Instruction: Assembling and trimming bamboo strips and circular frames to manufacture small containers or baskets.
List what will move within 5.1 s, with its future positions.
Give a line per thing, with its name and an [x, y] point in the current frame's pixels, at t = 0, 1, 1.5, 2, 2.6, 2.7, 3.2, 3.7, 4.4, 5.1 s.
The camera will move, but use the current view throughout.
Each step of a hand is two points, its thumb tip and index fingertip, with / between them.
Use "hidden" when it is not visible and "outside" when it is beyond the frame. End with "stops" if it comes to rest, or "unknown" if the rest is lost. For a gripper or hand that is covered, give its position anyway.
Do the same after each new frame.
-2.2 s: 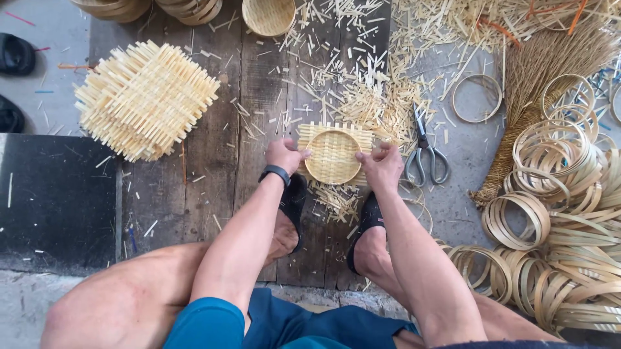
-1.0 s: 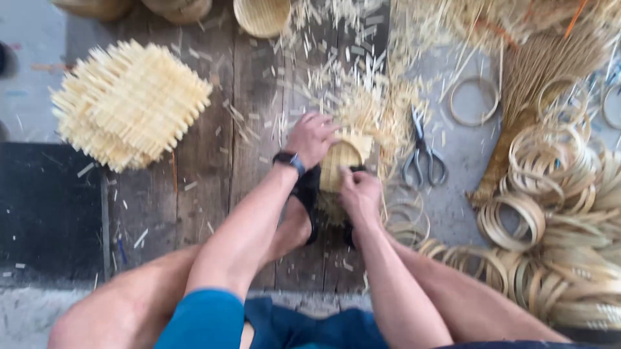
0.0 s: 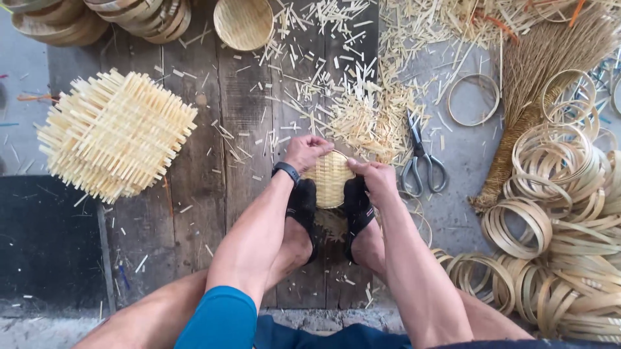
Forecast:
large metal scissors: [419, 155] [419, 155] [423, 165] [414, 202] [375, 208] [384, 206] [379, 198] [379, 188] stops
round wooden mold with block handle: hidden hidden [329, 175] [325, 176] [329, 178] [331, 176] [336, 182] [338, 185] [330, 182] [334, 187]
left hand: [330, 150]/[325, 154] [316, 170]/[309, 161] [343, 203]/[343, 196] [336, 192]/[339, 165] [337, 198]/[345, 172] [335, 195]/[346, 169] [326, 198]/[339, 193] [346, 201]/[332, 168] [347, 200]/[327, 167] [327, 199]/[339, 174]
right hand: [351, 161]/[353, 170] [456, 147]/[462, 142] [416, 191]/[437, 174] [404, 211]/[422, 207] [364, 220]/[373, 233] [371, 222]/[382, 230] [370, 209]/[387, 223] [382, 204]/[398, 191] [390, 194]/[400, 189] [390, 192]/[398, 188]

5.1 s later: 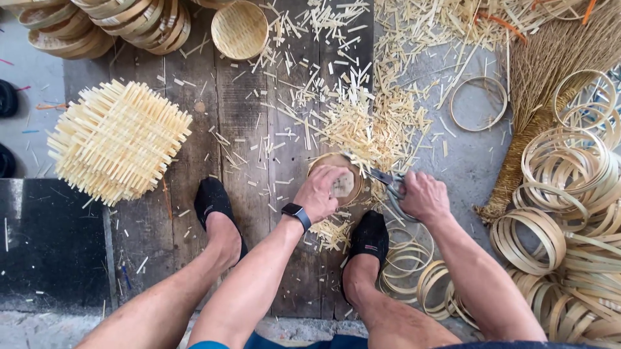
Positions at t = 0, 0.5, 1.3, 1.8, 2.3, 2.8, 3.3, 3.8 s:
large metal scissors: [390, 182] [386, 181] [380, 180] [386, 180] [384, 179] [379, 178] [430, 160] [432, 160]
round wooden mold with block handle: [340, 182] [333, 181] [335, 179] [337, 178] [330, 178] [331, 181] [328, 180] [338, 197]
left hand: [331, 194]/[343, 169] [320, 193]/[346, 175] [344, 195]/[338, 163] [332, 194]/[337, 162] [327, 194]/[343, 170] [336, 198]/[345, 173] [312, 153]/[305, 151] [336, 168]/[337, 161]
right hand: [401, 188]/[411, 183] [401, 186]/[410, 182] [388, 193]/[404, 178] [403, 187]/[412, 182] [398, 185]/[411, 180] [392, 187]/[404, 181] [412, 182]/[452, 178] [360, 180]/[361, 174]

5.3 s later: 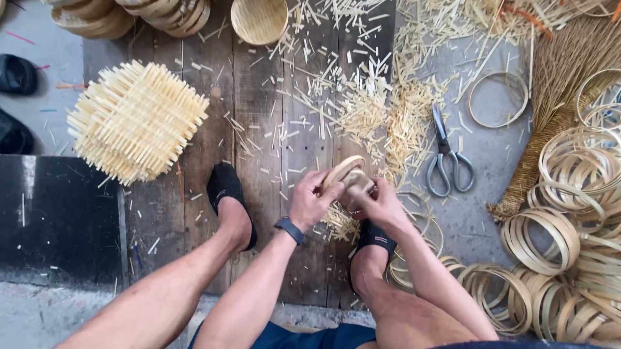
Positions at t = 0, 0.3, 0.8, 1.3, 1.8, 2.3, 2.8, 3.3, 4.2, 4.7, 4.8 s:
woven bamboo mat: [342, 173] [353, 159] [348, 157] [306, 154] hidden hidden hidden hidden hidden hidden hidden
bamboo ring: [342, 171] [353, 157] [348, 155] [306, 154] hidden hidden hidden hidden hidden hidden hidden
round wooden mold with block handle: [356, 188] [353, 179] [351, 177] [388, 197] [352, 189] [337, 173] [333, 162] hidden hidden hidden hidden
woven bamboo mat: [144, 118] [144, 118] [144, 118] [144, 118] [144, 118] [144, 118] [91, 102] [335, 171] [338, 166] [333, 174] [333, 174]
bamboo ring: hidden hidden hidden hidden hidden hidden hidden hidden [453, 179] [445, 181] [408, 195]
left hand: [337, 189]/[331, 173] [341, 150]/[339, 149] [331, 143]/[336, 141] [287, 161]/[287, 154] [328, 165]/[330, 177] [202, 142]/[164, 108] [94, 115]/[102, 109] [327, 211]/[340, 203] [310, 165]/[293, 148] [350, 156]/[349, 145] [381, 158]/[386, 158]
right hand: [352, 189]/[361, 185] [345, 180]/[360, 174] [347, 181]/[361, 175] [395, 204]/[389, 191] [370, 197]/[362, 190] [355, 185]/[350, 180] [367, 178]/[361, 179] [380, 165]/[363, 158] [444, 172]/[450, 171] [485, 171]/[489, 176] [455, 173]/[460, 176]

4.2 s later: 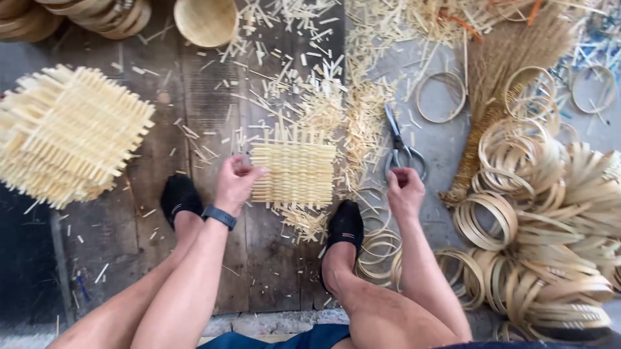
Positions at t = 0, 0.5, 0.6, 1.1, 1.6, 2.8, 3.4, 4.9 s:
bamboo ring: [396, 176] [389, 177] [357, 191] [334, 235] [328, 200] [333, 196] [305, 166] [305, 167]
left hand: [266, 173]/[247, 158] [302, 158]/[300, 149] [331, 158]/[335, 159] [325, 157]/[332, 194] [302, 158]/[312, 178] [301, 156]/[305, 171] [278, 161]/[275, 159] [278, 159]/[274, 155]
right hand: [388, 171]/[393, 170] [420, 166]/[423, 170] [395, 169]/[399, 170] [332, 200]/[325, 187] [352, 178]/[347, 170] [369, 183]/[368, 183] [328, 163]/[336, 158] [328, 163]/[335, 157]

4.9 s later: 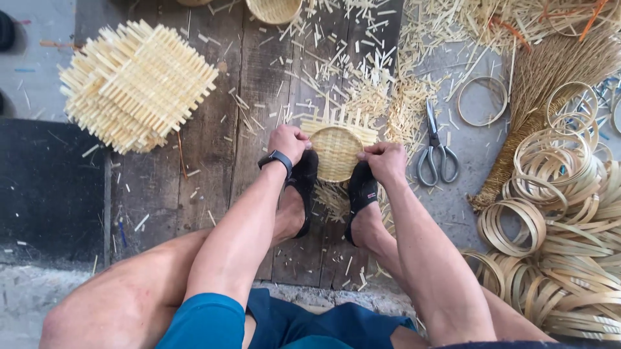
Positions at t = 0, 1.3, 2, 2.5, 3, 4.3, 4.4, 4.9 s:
large metal scissors: [435, 143] [435, 143] [435, 143] [435, 143] [424, 155] [398, 163] [400, 164] [392, 165]
woven bamboo mat: [338, 150] [344, 148] [352, 160] [394, 188] [386, 142] [396, 135] [396, 137] [388, 147]
bamboo ring: [336, 154] [337, 159] [345, 158] [357, 164] [341, 155] [353, 153] [351, 153] [351, 160]
left hand: [309, 143]/[306, 138] [344, 127]/[339, 127] [327, 137]/[317, 128] [347, 186]/[352, 187] [346, 171]/[350, 142] [361, 170]/[359, 147] [357, 172]/[360, 149] [353, 180]/[361, 157]
right hand: [361, 152]/[368, 147] [360, 145]/[361, 150] [384, 108]/[379, 122] [457, 200]/[459, 197] [418, 181]/[439, 171] [410, 175]/[420, 167] [415, 173]/[421, 170] [394, 179]/[417, 171]

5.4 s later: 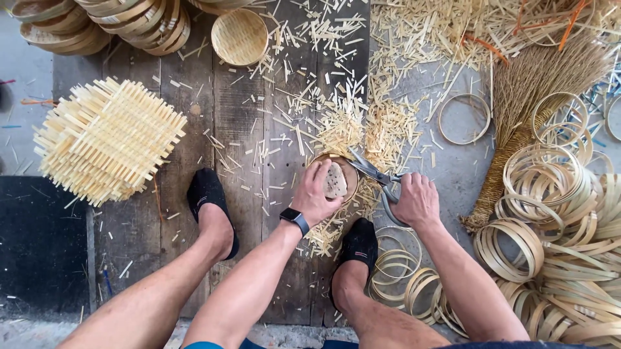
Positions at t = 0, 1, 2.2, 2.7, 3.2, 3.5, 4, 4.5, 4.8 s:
large metal scissors: [382, 179] [384, 184] [372, 182] [374, 181] [380, 186] [414, 174] [447, 176] stops
round wooden mold with block handle: [334, 180] [333, 177] [332, 182] [330, 181] [330, 185] [329, 183] [334, 196] [345, 185] [342, 184]
woven bamboo mat: [332, 178] [328, 179] [328, 181] [327, 180] [328, 184] [327, 183] [339, 182] [343, 189] [341, 187]
bamboo ring: [332, 178] [328, 179] [328, 181] [327, 180] [328, 184] [327, 183] [339, 182] [343, 189] [341, 187]
left hand: [339, 196]/[325, 156] [328, 188]/[331, 160] [340, 199]/[330, 162] [336, 198]/[345, 164] [327, 202]/[351, 179] [337, 189]/[342, 163] [341, 168]/[339, 164] [321, 182]/[331, 187] [317, 186]/[326, 186]
right hand: [387, 197]/[408, 182] [396, 195]/[404, 188] [378, 197]/[397, 183] [385, 198]/[398, 186] [392, 194]/[403, 188] [403, 188]/[427, 191] [358, 185]/[359, 184] [370, 189]/[368, 191] [364, 188]/[365, 192]

